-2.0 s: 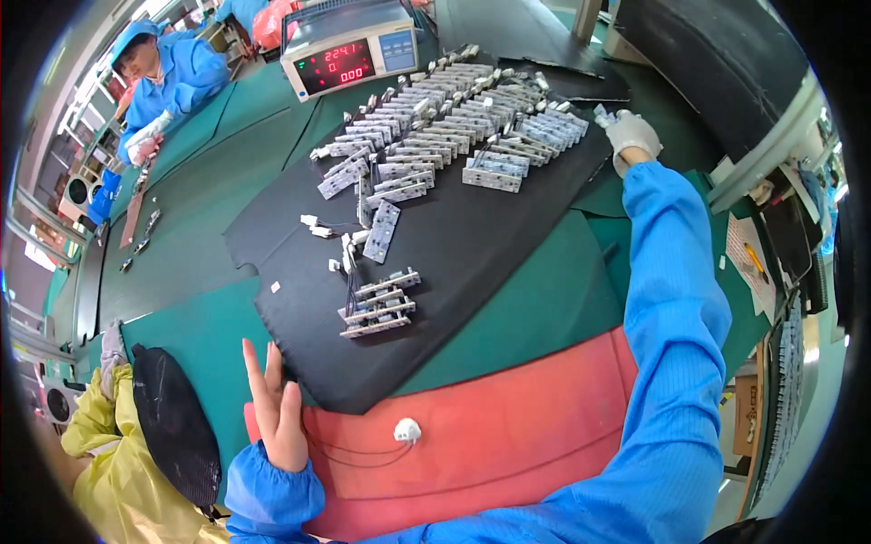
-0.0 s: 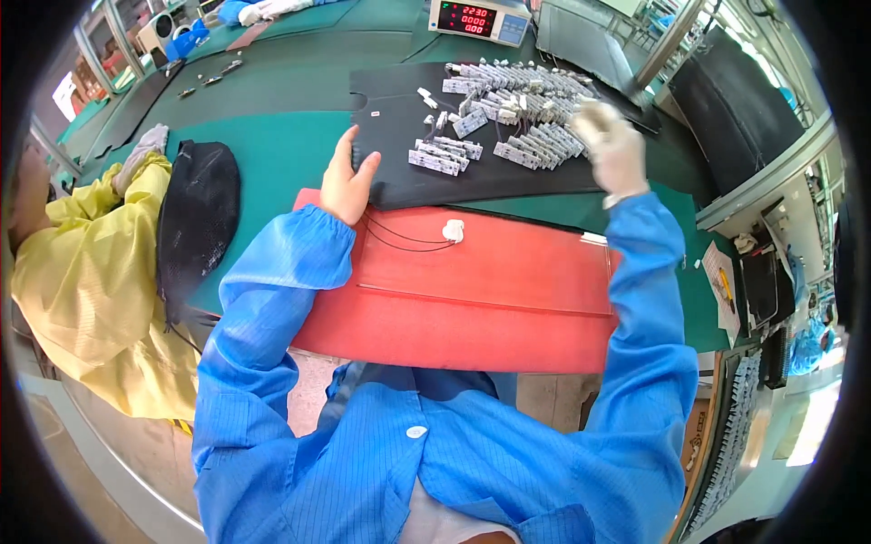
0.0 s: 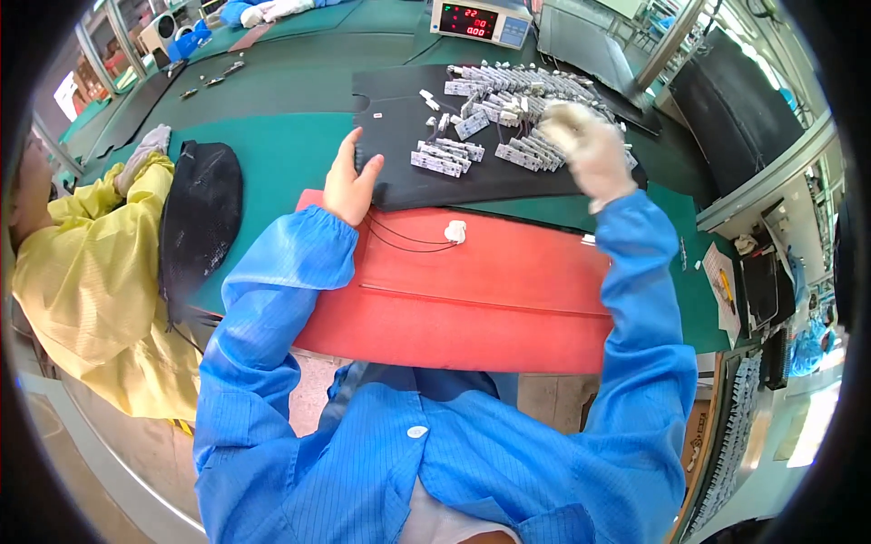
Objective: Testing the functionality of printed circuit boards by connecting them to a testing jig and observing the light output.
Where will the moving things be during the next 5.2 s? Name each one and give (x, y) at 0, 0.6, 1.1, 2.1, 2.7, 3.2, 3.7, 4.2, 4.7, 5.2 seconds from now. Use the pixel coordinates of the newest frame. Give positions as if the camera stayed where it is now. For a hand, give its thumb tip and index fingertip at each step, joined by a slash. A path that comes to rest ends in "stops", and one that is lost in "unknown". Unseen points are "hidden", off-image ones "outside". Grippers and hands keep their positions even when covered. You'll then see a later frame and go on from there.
stack of wired LED circuit boards: (446, 156) (506, 146) (520, 165) (524, 188) (558, 247) (557, 255) (563, 268) (571, 248) stops
wired LED circuit board: hidden hidden hidden (506, 138) (521, 174) (535, 194) (535, 199) (518, 187) stops
left hand: (377, 156)/(357, 128) (388, 171)/(387, 137) (491, 173)/(498, 175) (487, 179)/(495, 179) (467, 183)/(468, 171) (458, 196)/(463, 191) (452, 198)/(459, 191) (466, 204)/(468, 193) stops
right hand: (552, 130)/(557, 113) (517, 146)/(510, 119) (551, 116)/(511, 136) (528, 139)/(497, 148) (544, 175)/(510, 199) (546, 217)/(549, 185) (547, 222)/(545, 189) (546, 218)/(533, 189) (544, 178)/(536, 202) (547, 181)/(535, 194)

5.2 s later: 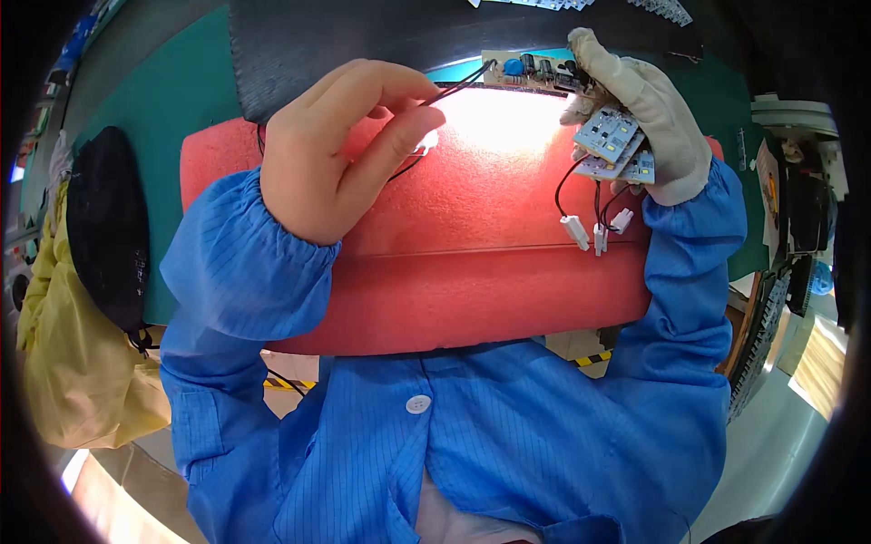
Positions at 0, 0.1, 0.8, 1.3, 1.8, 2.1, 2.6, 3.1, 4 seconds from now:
stack of wired LED circuit boards: (612, 146) (615, 148) (618, 129) (580, 59) (586, 121) (589, 177) (614, 213) (613, 169) (589, 62)
wired LED circuit board: (533, 71) (534, 72) (542, 40) hidden hidden hidden hidden hidden hidden
wired LED circuit board: hidden hidden hidden hidden (560, 23) (571, 68) (574, 140) (525, 84) hidden
left hand: (428, 120)/(421, 101) (427, 119)/(421, 97) (426, 122)/(412, 104) outside (429, 66)/(445, 65) (406, 84)/(418, 75) (393, 143)/(424, 120) (411, 124)/(417, 106) outside
right hand: (599, 63)/(561, 73) (599, 66)/(561, 72) (586, 24)/(574, 95) (635, 34)/(543, 9) (614, 44)/(540, 52) (596, 116)/(555, 72) (622, 165)/(589, 99) (586, 76)/(543, 60) (640, 22)/(566, 5)

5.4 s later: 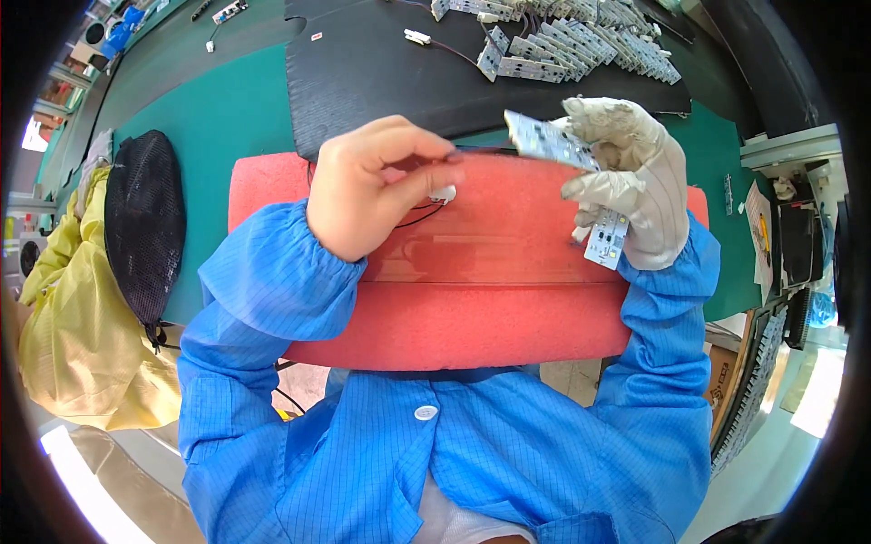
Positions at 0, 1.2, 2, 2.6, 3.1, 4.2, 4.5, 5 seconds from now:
stack of wired LED circuit boards: (607, 237) (605, 193) (598, 191) (606, 187) (560, 125) (539, 106) (546, 115) (550, 129)
wired LED circuit board: (551, 141) (525, 120) (522, 125) (525, 110) (431, 68) (193, 38) stops
left hand: (448, 172)/(449, 154) (442, 184)/(435, 156) (451, 162)/(441, 151) (431, 160)/(434, 149) (285, 46)/(321, 39) (468, 164)/(463, 141) (468, 171)/(444, 162) (458, 172)/(427, 162)
right hand: (583, 156)/(562, 112) (581, 115)/(552, 117) (573, 116)/(544, 107) (583, 107)/(551, 106) (618, 90)/(557, 72) (578, 119)/(533, 113) (573, 142)/(548, 104) (555, 174)/(570, 102)

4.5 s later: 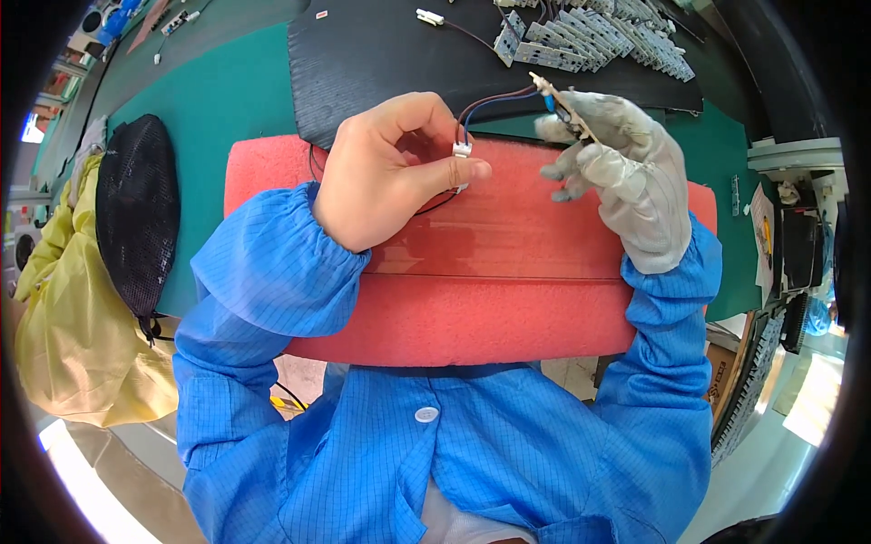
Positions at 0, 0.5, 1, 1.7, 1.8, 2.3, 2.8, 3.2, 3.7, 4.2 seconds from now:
stack of wired LED circuit boards: (563, 110) (569, 126) (568, 121) (545, 123) (545, 118) (562, 75) (581, 72) hidden hidden hidden
left hand: (477, 167)/(451, 156) (466, 168)/(432, 156) (471, 171)/(458, 145) (432, 137)/(431, 128) (435, 138)/(433, 122) (413, 55)/(415, 56) (424, 10)/(422, 10) outside (652, 294)/(668, 281) (412, 47)/(411, 31)
right hand: (594, 142)/(564, 98) (572, 176)/(591, 98) (610, 131)/(589, 110) (593, 115)/(566, 110) (596, 109)/(567, 106) (636, 112)/(575, 83) (792, 226)/(680, 36) (793, 186)/(697, 39) (717, 111)/(657, 80) (622, 112)/(599, 126)

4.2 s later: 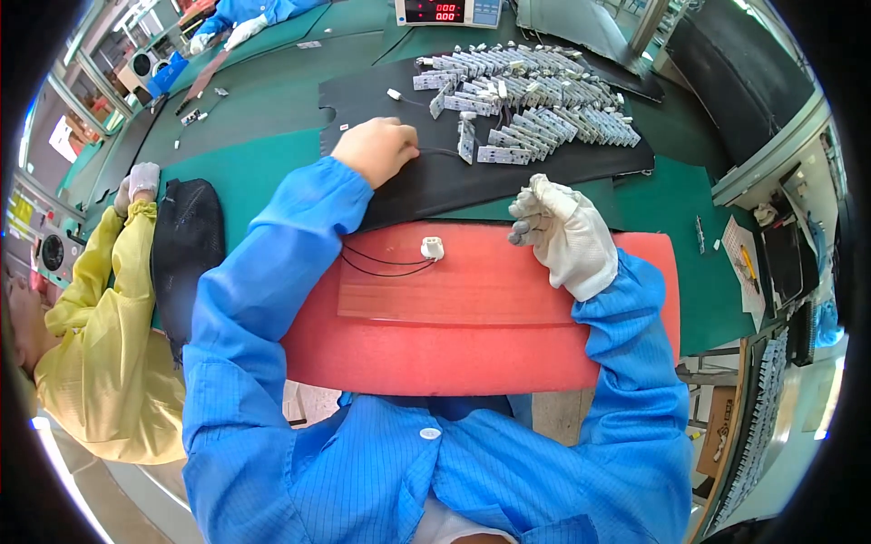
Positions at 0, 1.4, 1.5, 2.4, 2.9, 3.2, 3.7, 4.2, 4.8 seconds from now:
wired LED circuit board: (467, 140) (502, 232) (502, 233) (474, 183) (462, 184) (421, 129) (284, 114) (211, 116) (211, 116)
wired LED circuit board: (504, 155) (504, 155) (504, 155) (504, 155) (504, 155) (504, 155) (489, 186) (495, 183) (498, 183)
left hand: (409, 152)/(408, 140) (426, 244)/(425, 230) (428, 245)/(426, 230) (423, 237)/(428, 219) (430, 251)/(433, 225) (382, 159)/(391, 163) (402, 186)/(413, 149) (424, 210)/(430, 200) (441, 226)/(427, 223)
right hand: (542, 176)/(528, 190) (532, 231)/(527, 206) (532, 229)/(526, 208) (520, 169)/(512, 215) (532, 163)/(512, 187) (543, 189)/(532, 186) (500, 195)/(495, 177) (520, 177)/(495, 167) (506, 216)/(504, 172)

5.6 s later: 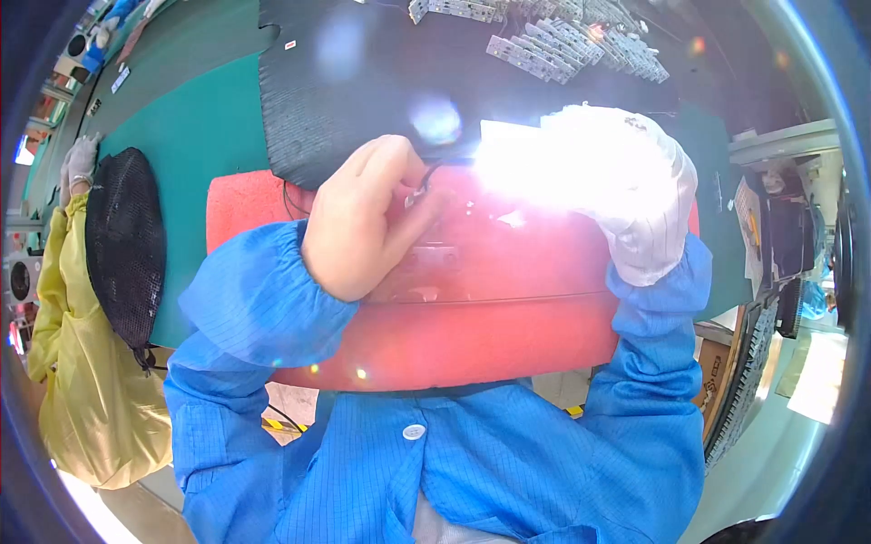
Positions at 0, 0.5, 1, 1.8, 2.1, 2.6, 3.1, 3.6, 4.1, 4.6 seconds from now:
wired LED circuit board: (536, 152) (518, 155) (516, 124) (84, 96) (84, 96) (84, 96) (84, 96) hidden hidden hidden
stack of wired LED circuit boards: (542, 50) (542, 50) (542, 50) (542, 50) (542, 50) (543, 52) (624, 76) (580, 107) (620, 123) (605, 122)
left hand: (434, 194)/(407, 183) (431, 175)/(426, 160) (429, 172)/(424, 157) (211, 45)/(216, 37) (251, 42)/(270, 35) (288, 44)/(309, 41) (378, 113)/(340, 3) (451, 141)/(482, 80) (482, 144)/(497, 107) (488, 160)/(503, 161)
right hand: (564, 181)/(574, 115) (553, 140)/(531, 132) (565, 139)/(539, 122) (547, 79)/(587, 42) (516, 81)/(565, 51) (522, 72)/(560, 31) (625, 47)/(537, 49) (604, 57)/(515, 80) (580, 90)/(569, 56) (619, 52)/(551, 59)

